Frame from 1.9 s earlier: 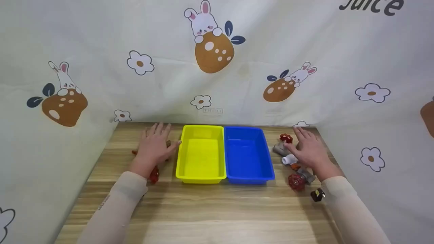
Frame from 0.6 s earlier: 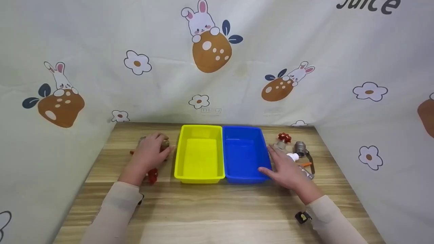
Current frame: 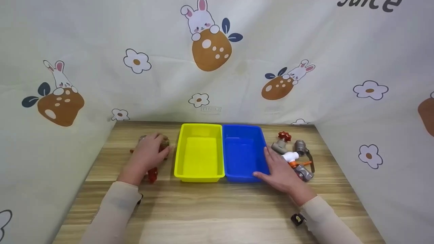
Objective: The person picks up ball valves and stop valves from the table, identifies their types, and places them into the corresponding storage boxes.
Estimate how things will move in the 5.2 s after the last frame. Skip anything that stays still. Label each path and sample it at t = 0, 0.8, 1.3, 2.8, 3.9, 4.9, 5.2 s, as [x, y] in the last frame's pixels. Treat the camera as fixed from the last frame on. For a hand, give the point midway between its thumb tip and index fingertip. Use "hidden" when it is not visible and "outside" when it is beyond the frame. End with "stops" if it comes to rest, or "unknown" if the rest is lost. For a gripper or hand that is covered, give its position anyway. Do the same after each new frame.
left hand: [167, 145] [164, 144] [166, 144] [164, 152] [167, 155] [170, 142] [170, 140]

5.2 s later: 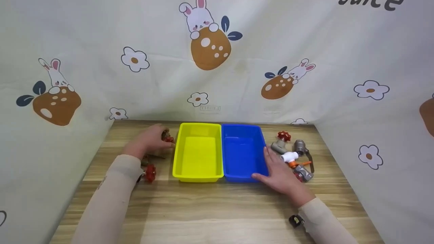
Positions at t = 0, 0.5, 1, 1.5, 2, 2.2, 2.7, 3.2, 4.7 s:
brass stop valve with red handwheel: [167, 137] [167, 134] [171, 133] [176, 132] [181, 132] [183, 132] [191, 132] [196, 132] [212, 130]
left hand: [169, 140] [170, 137] [173, 135] [179, 135] [184, 135] [186, 136] [193, 137] [199, 138] [214, 135]

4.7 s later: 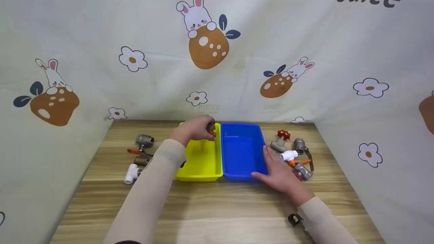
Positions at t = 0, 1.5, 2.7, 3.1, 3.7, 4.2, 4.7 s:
brass stop valve with red handwheel: [211, 129] [214, 136] [214, 138] stops
left hand: [213, 134] [214, 143] stops

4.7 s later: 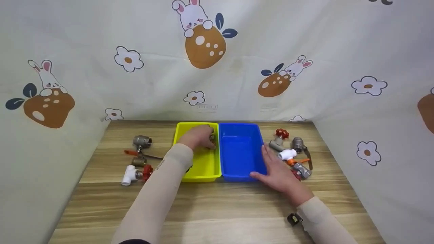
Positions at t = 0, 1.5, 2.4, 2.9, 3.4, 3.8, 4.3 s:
left hand: [211, 146] [172, 135] [141, 166] [140, 169] [142, 173] stops

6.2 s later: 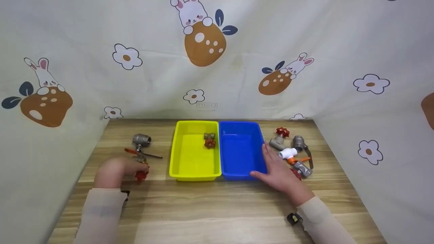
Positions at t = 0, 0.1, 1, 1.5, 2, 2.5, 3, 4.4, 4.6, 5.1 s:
white plastic stop valve with red handwheel: [139, 173] [140, 170] [148, 147] [153, 145] [161, 142] [169, 139] [172, 138] [188, 137] [191, 136] [195, 135]

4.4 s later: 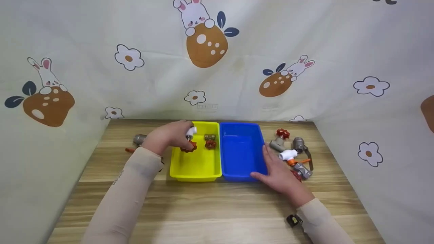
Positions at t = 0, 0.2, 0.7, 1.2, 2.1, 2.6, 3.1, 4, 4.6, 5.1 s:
white plastic stop valve with red handwheel: [189, 138] [192, 137] [195, 136] [196, 135] [198, 137] [198, 139] stops

